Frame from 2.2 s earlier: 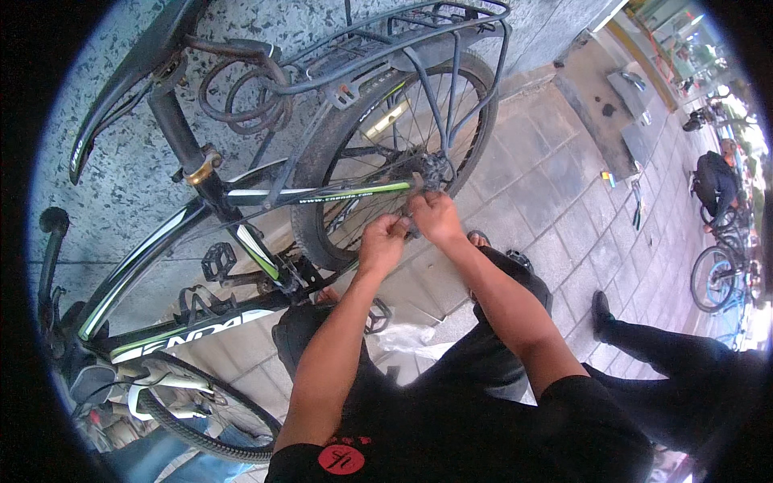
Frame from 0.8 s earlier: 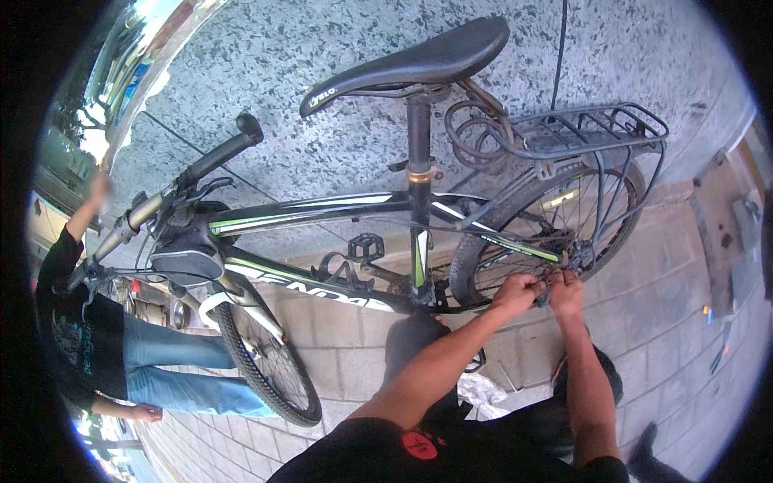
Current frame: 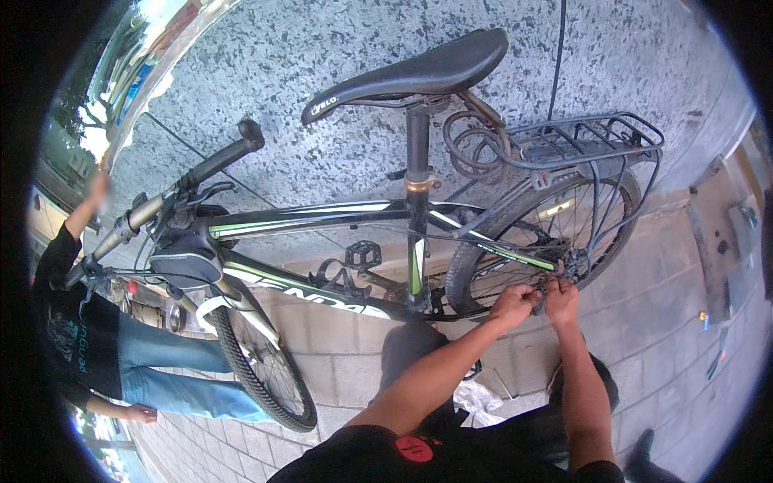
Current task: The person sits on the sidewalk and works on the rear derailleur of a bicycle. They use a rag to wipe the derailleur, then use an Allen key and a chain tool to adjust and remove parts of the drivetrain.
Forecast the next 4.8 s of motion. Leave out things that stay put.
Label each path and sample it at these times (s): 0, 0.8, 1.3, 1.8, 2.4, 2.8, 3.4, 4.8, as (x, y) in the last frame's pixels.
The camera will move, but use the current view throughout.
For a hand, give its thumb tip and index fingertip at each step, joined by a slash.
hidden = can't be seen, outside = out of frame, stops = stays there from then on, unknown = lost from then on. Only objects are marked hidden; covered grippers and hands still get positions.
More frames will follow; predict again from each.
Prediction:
silver Allen key: hidden hidden hidden hidden hidden (520, 312) (542, 308) hidden
left hand: (539, 296)/(534, 299) (535, 293)/(530, 294) (528, 297)/(529, 301) (519, 331)/(516, 314) (526, 284)/(520, 286) (538, 272)/(540, 270) (539, 270)/(541, 270) (539, 265)/(544, 270)
right hand: (552, 278)/(549, 284) (549, 279)/(543, 286) (541, 278)/(538, 287) (527, 298)/(529, 300) (518, 306)/(518, 311) (526, 316)/(523, 313) (552, 305)/(547, 303) (513, 283)/(518, 280)

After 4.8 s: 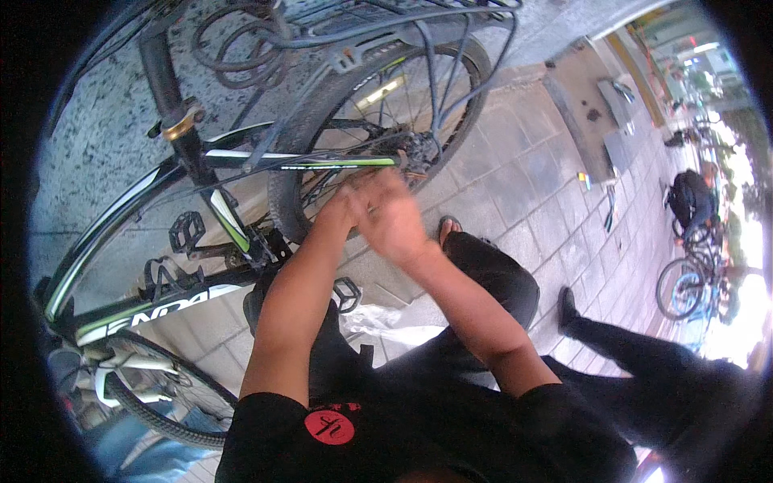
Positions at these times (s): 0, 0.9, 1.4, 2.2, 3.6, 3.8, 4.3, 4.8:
rusty broken kickstand bracket: hidden (385, 193) (388, 195) (400, 183) (398, 246) stops
silver Allen key: hidden hidden hidden (422, 145) (460, 145) (456, 146) (500, 132) hidden
left hand: (380, 163)/(389, 167) (385, 165)/(386, 166) (385, 164)/(389, 165) (395, 177)/(401, 174) (376, 199)/(372, 195) (376, 194)/(368, 191) (375, 193)/(359, 187) (361, 197)/(356, 192)
right hand: (350, 197)/(356, 190) (429, 186)/(420, 189) (401, 168)/(403, 156) (418, 162)/(408, 168) (468, 167)/(466, 170) (465, 169)/(463, 172) (507, 155)/(498, 158) (485, 287)/(481, 291)

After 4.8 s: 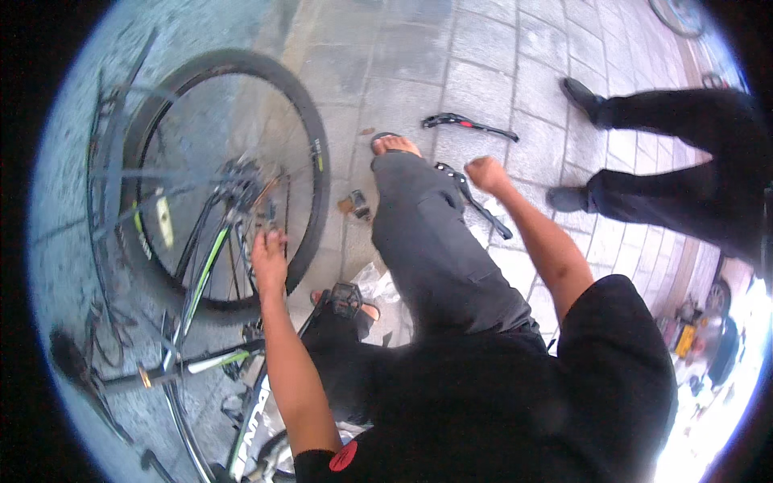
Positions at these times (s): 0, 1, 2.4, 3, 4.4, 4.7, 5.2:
black kickstand with clamp: (471, 199) (461, 204) (244, 150) (248, 166) (223, 195) (227, 192) (225, 200)
left hand: (274, 232)/(273, 226) (269, 244)/(270, 238) (274, 222)/(287, 223) (275, 218)/(289, 220) (283, 228)/(268, 226) (283, 224)/(271, 225) (283, 228)/(274, 225)
right hand: (468, 166)/(471, 170) (460, 216)/(467, 219) (275, 179)/(306, 162) (282, 186)/(307, 169) (267, 204)/(282, 183) (268, 204)/(282, 179) (265, 210)/(278, 184)

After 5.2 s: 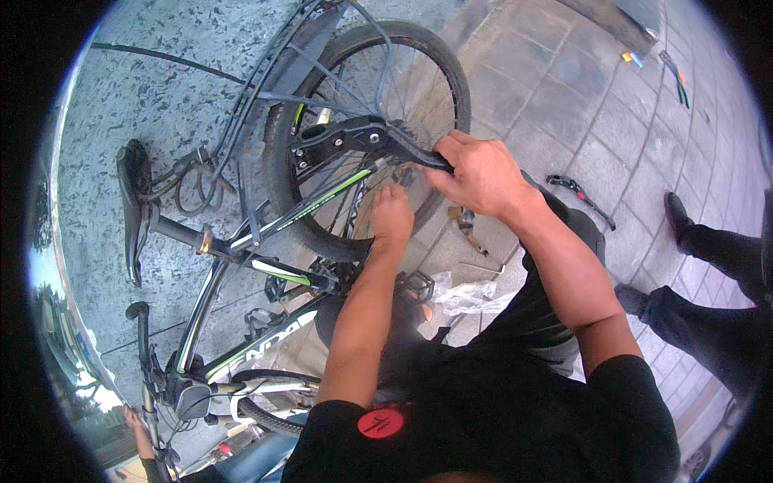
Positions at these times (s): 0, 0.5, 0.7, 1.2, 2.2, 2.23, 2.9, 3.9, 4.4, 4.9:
black kickstand with clamp: (401, 145) (399, 154) (394, 152) (400, 158) (396, 159) (395, 157) (401, 159) (398, 166) (395, 160) (424, 193)
left hand: (403, 201)/(398, 193) (413, 201)/(410, 195) (417, 200)/(413, 195) (401, 200)/(417, 206) (413, 199)/(419, 198) (413, 199)/(419, 198) (411, 213)/(402, 209) (394, 189)/(399, 198) (398, 201)/(391, 197) (406, 202)/(397, 195)
right hand: (432, 172)/(448, 159) (420, 175)/(436, 165) (415, 175)/(434, 166) (424, 178)/(441, 166) (427, 179)/(440, 166) (427, 179)/(440, 167) (436, 177)/(444, 161) (438, 181)/(452, 168) (433, 177)/(445, 165) (445, 217)/(467, 211)

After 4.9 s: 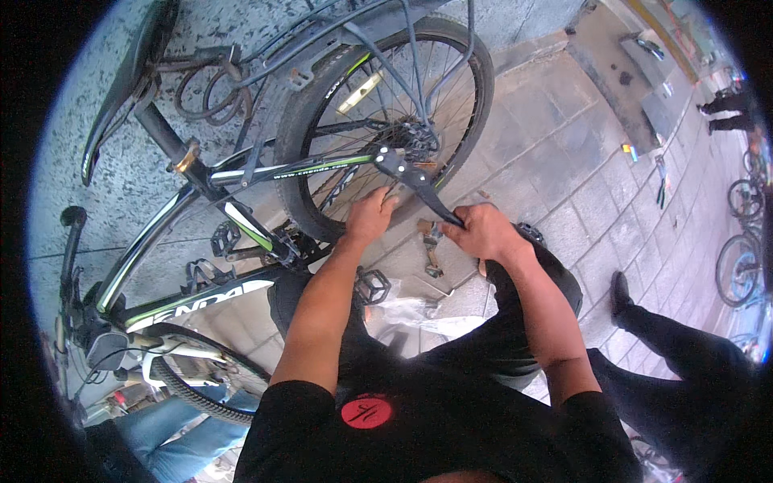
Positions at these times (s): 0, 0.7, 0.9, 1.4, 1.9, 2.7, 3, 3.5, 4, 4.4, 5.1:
black kickstand with clamp: (430, 198) (417, 233) (408, 252) (359, 232) (371, 224) (377, 234) (350, 245) (361, 238) (377, 237) (371, 227) (395, 235)
long silver Allen key: (434, 287) (434, 287) (434, 287) (434, 287) (434, 287) (461, 249) (478, 223) (441, 159) (428, 161) (414, 163) (439, 200)
left hand: (395, 199)/(386, 189) (394, 192)/(391, 184) (386, 196)/(390, 190) (327, 199)/(349, 176) (337, 221)/(343, 178) (359, 225)/(380, 192) (347, 224)/(361, 173) (321, 191)/(370, 171) (314, 180)/(367, 162) (328, 197)/(367, 165) (415, 221)/(407, 212)
right hand: (444, 228)/(463, 230) (413, 259)/(427, 276) (401, 275)/(417, 289) (461, 232)/(458, 241) (447, 304)/(450, 302) (443, 293)/(441, 289) (476, 217)/(477, 219) (417, 176)/(409, 183) (406, 180)/(394, 192) (405, 179)/(391, 190) (458, 119)/(443, 137)

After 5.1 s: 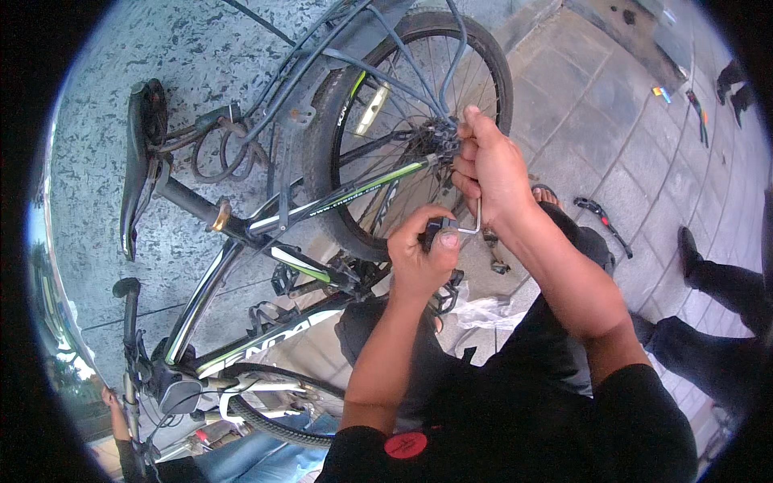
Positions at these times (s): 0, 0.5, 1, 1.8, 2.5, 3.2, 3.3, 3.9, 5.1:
black kickstand with clamp: (440, 248) (462, 289) (476, 351) (380, 357) (423, 378) (418, 349) (418, 344) (425, 343) (365, 361)
long silver Allen key: (478, 199) (494, 231) (472, 283) (433, 365) (449, 359) (454, 386) (449, 394) (469, 402) (426, 367)
left hand: (455, 230)/(448, 220) (464, 271)/(468, 265) (498, 348)/(479, 338) (377, 332)/(398, 330) (420, 385)/(437, 357) (382, 332)/(430, 333) (382, 328)/(429, 328) (389, 331)/(435, 323) (373, 349)/(378, 343)
right hand: (472, 111)/(463, 133) (466, 161)/(468, 178) (435, 244)/(436, 259) (442, 408)/(437, 391) (455, 389)/(458, 376) (452, 359)/(445, 365) (448, 362)/(440, 367) (454, 365)/(448, 371) (437, 395)/(446, 382)

